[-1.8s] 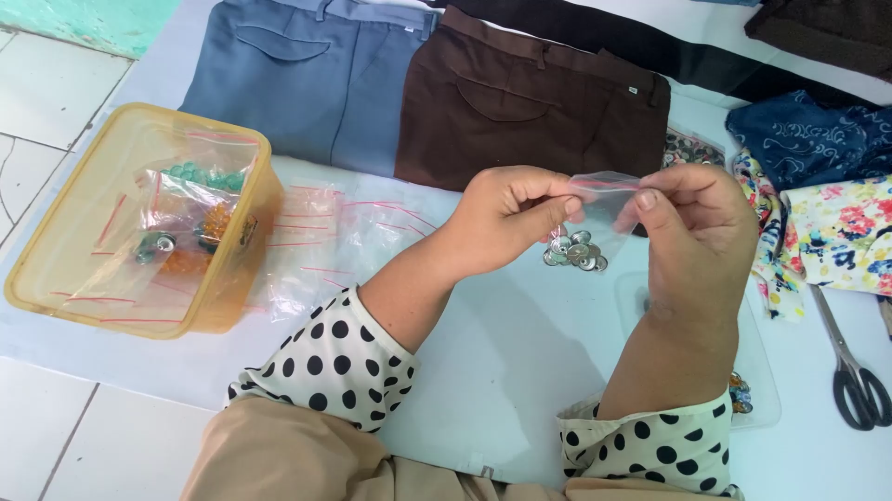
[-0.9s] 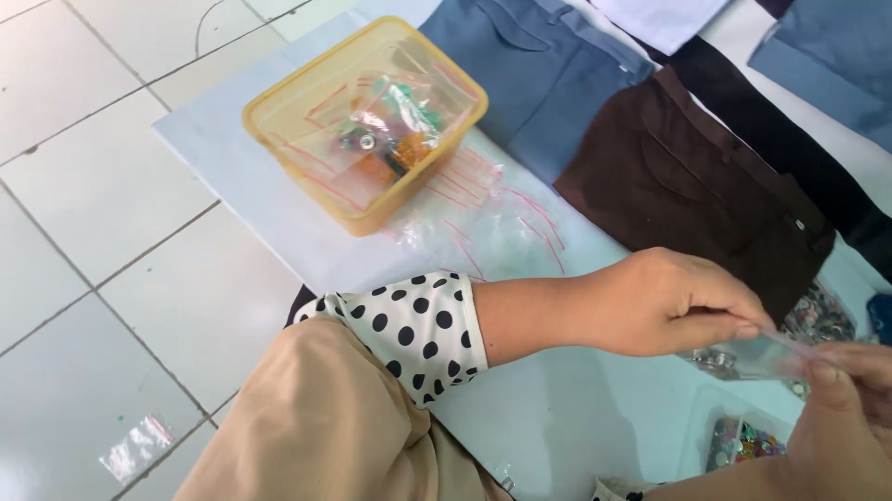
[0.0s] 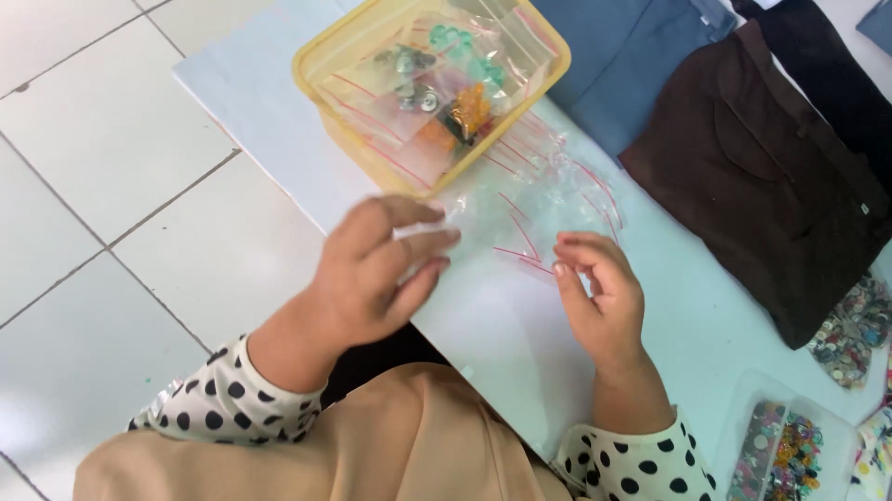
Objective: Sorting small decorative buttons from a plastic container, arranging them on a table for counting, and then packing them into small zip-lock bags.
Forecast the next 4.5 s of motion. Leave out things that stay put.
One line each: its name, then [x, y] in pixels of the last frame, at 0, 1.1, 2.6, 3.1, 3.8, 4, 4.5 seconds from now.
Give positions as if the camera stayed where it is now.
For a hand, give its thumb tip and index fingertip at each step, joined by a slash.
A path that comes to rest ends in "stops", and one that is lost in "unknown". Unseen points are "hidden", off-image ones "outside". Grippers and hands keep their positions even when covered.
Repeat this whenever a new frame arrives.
left hand: [437, 259]/[450, 235] [567, 405]/[592, 375] [750, 459]/[773, 442] stops
right hand: [562, 266]/[558, 250] [855, 483]/[861, 463] [783, 474]/[766, 441] [800, 459]/[801, 427] [741, 494]/outside [815, 485]/[812, 444] [843, 477]/[834, 466]

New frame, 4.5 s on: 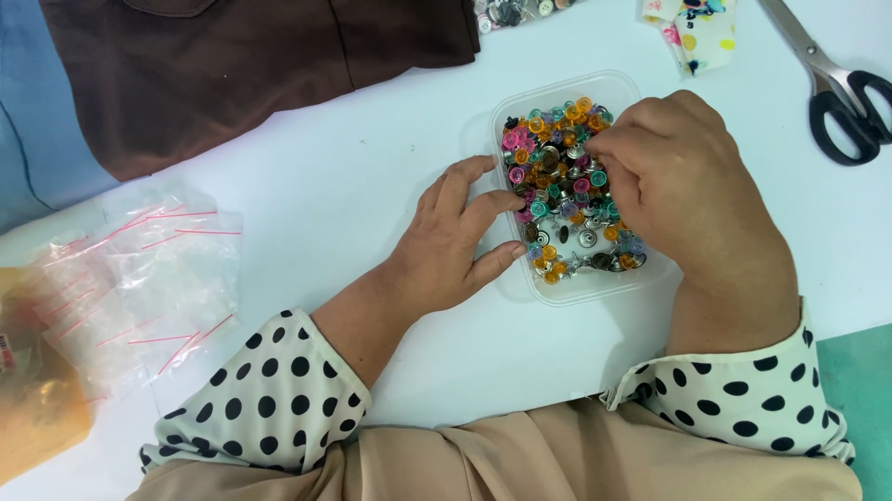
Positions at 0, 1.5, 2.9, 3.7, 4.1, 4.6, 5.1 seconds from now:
round silver button: hidden hidden hidden hidden [617, 139] [650, 105] [656, 103]
left hand: [519, 243]/[517, 201] [549, 168]/[542, 159] [403, 294]/[395, 289] [398, 283]/[393, 283] [426, 286]/[431, 281] [593, 229]/[594, 241] [479, 261]/[477, 261]
right hand: [614, 144]/[593, 147] [589, 158]/[591, 142] [411, 319]/[401, 314] [532, 189]/[524, 176] [629, 137]/[633, 137] [665, 108]/[669, 103] [666, 106]/[674, 103]

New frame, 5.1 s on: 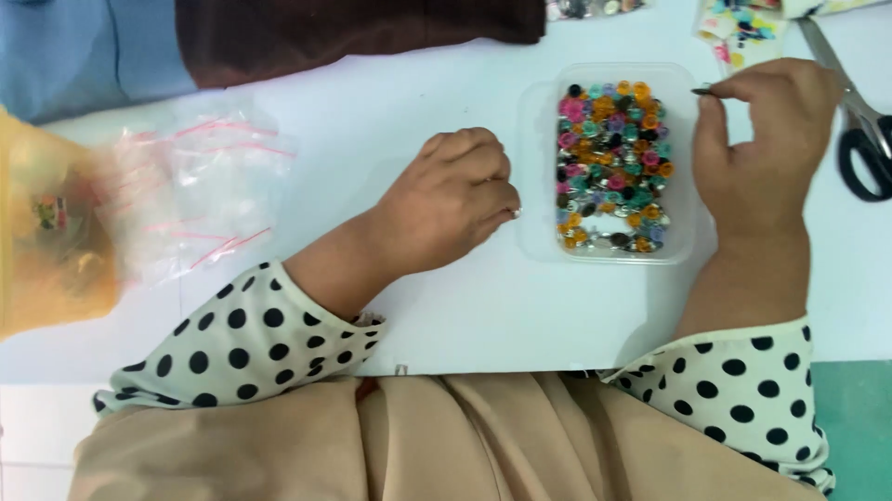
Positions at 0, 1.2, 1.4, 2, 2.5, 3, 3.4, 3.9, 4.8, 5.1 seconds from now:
round silver button: [701, 92] [454, 222] stops
round silver button: [514, 213] [413, 229] [417, 232] stops
left hand: [511, 206]/[510, 204] [410, 220]/[408, 218] [411, 229]/[409, 226] [409, 230]/[407, 219] [407, 223]/[413, 210] [554, 190]/[560, 207] [577, 164]/[582, 173] [573, 157]/[585, 167] [405, 214]/[387, 219] [396, 210]/[384, 217]
right hand: [711, 93]/[718, 90] [444, 219]/[433, 209] [442, 222]/[424, 214] [451, 229]/[438, 220] [608, 200]/[598, 192] [614, 208]/[615, 212] [635, 191]/[638, 194] [652, 171]/[652, 178] [404, 206]/[415, 210] [432, 218]/[436, 217]

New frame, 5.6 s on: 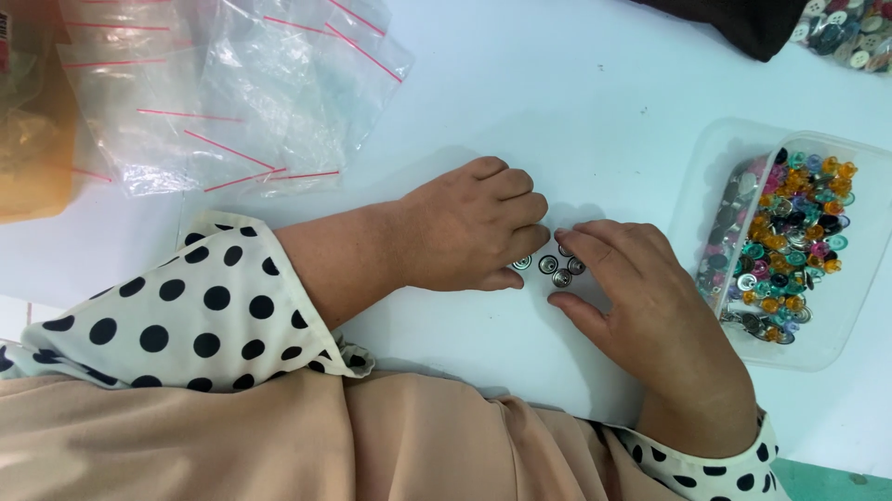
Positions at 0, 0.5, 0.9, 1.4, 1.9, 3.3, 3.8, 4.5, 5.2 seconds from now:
left hand: [520, 281]/[530, 231] [528, 275]/[523, 244] [553, 314]/[541, 262] outside outside [723, 276]/[764, 253] [676, 228]/[702, 196] [551, 240]/[571, 257] [549, 260]/[571, 242]
right hand: [557, 296]/[562, 234] [563, 284]/[555, 237] [580, 296]/[574, 263] [844, 292]/[884, 283] [801, 239]/[799, 215] [776, 250]/[762, 229] [760, 249]/[754, 235] [599, 235]/[600, 240] [675, 248]/[658, 222]

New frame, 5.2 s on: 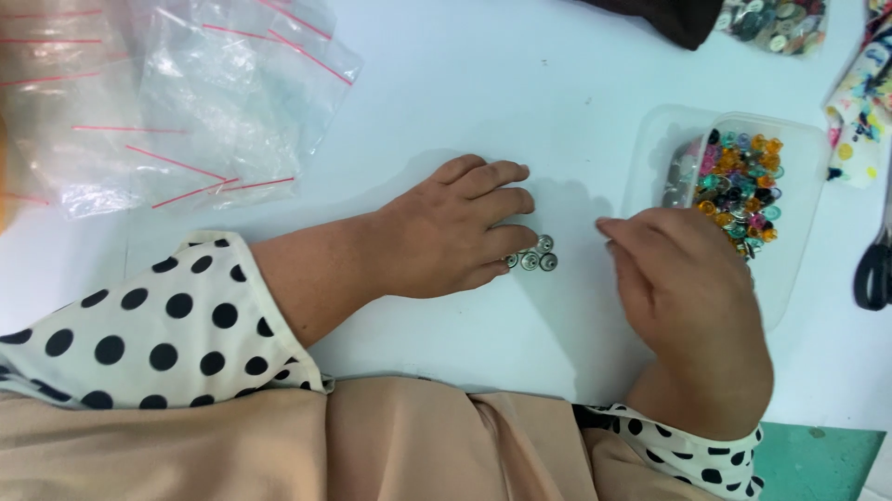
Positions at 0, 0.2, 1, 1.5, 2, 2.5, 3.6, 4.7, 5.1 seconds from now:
round silver button: hidden hidden hidden hidden [716, 207] [821, 198] hidden [514, 239] [502, 221]
left hand: [507, 261]/[526, 242] [507, 263]/[527, 236] [510, 260]/[531, 236] [513, 262]/[533, 235] [514, 233]/[528, 222] [730, 222]/[745, 216] [678, 166]/[708, 181] [495, 211]/[498, 210] [473, 201]/[474, 204]
right hand: [620, 240]/[603, 217] [785, 218]/[769, 192] [759, 235]/[737, 216] [703, 236]/[707, 220] [724, 219]/[732, 198] [822, 205]/[829, 199] [847, 209]/[856, 205] [525, 229]/[518, 233] [514, 214]/[508, 212]

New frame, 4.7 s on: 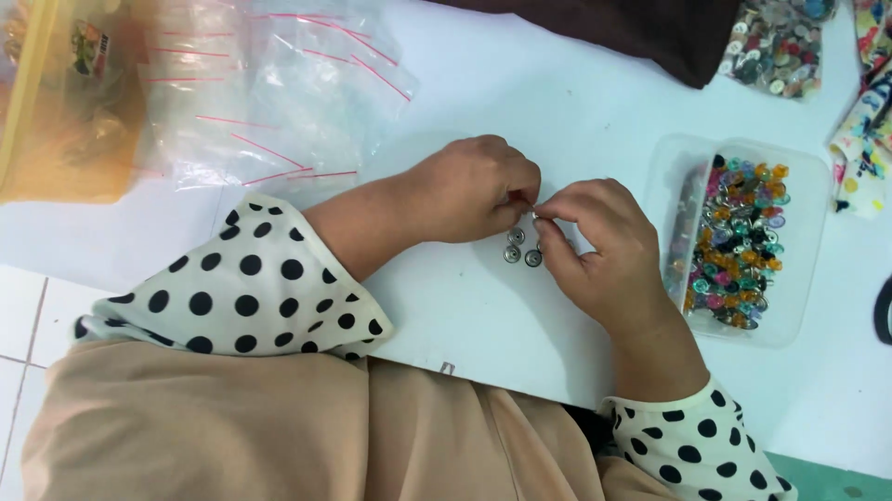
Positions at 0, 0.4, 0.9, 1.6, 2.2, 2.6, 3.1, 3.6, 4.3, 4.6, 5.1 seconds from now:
left hand: [520, 206]/[522, 204] [501, 197]/[501, 199] [483, 202]/[489, 185] [528, 241]/[532, 235] [565, 209]/[576, 200] [580, 254]/[596, 242] [704, 224]/[712, 217] [756, 208]/[770, 201] [512, 269]/[528, 214] [502, 266]/[522, 207] [514, 278]/[530, 213]
right hand: [545, 210]/[539, 211] [536, 207]/[531, 205] [555, 202]/[537, 200] [532, 241]/[531, 221] [789, 217]/[797, 195] [744, 217]/[743, 211] [789, 218]/[782, 203] [777, 210]/[776, 206] [540, 237]/[547, 238] [533, 244]/[538, 242] [569, 227]/[551, 218]

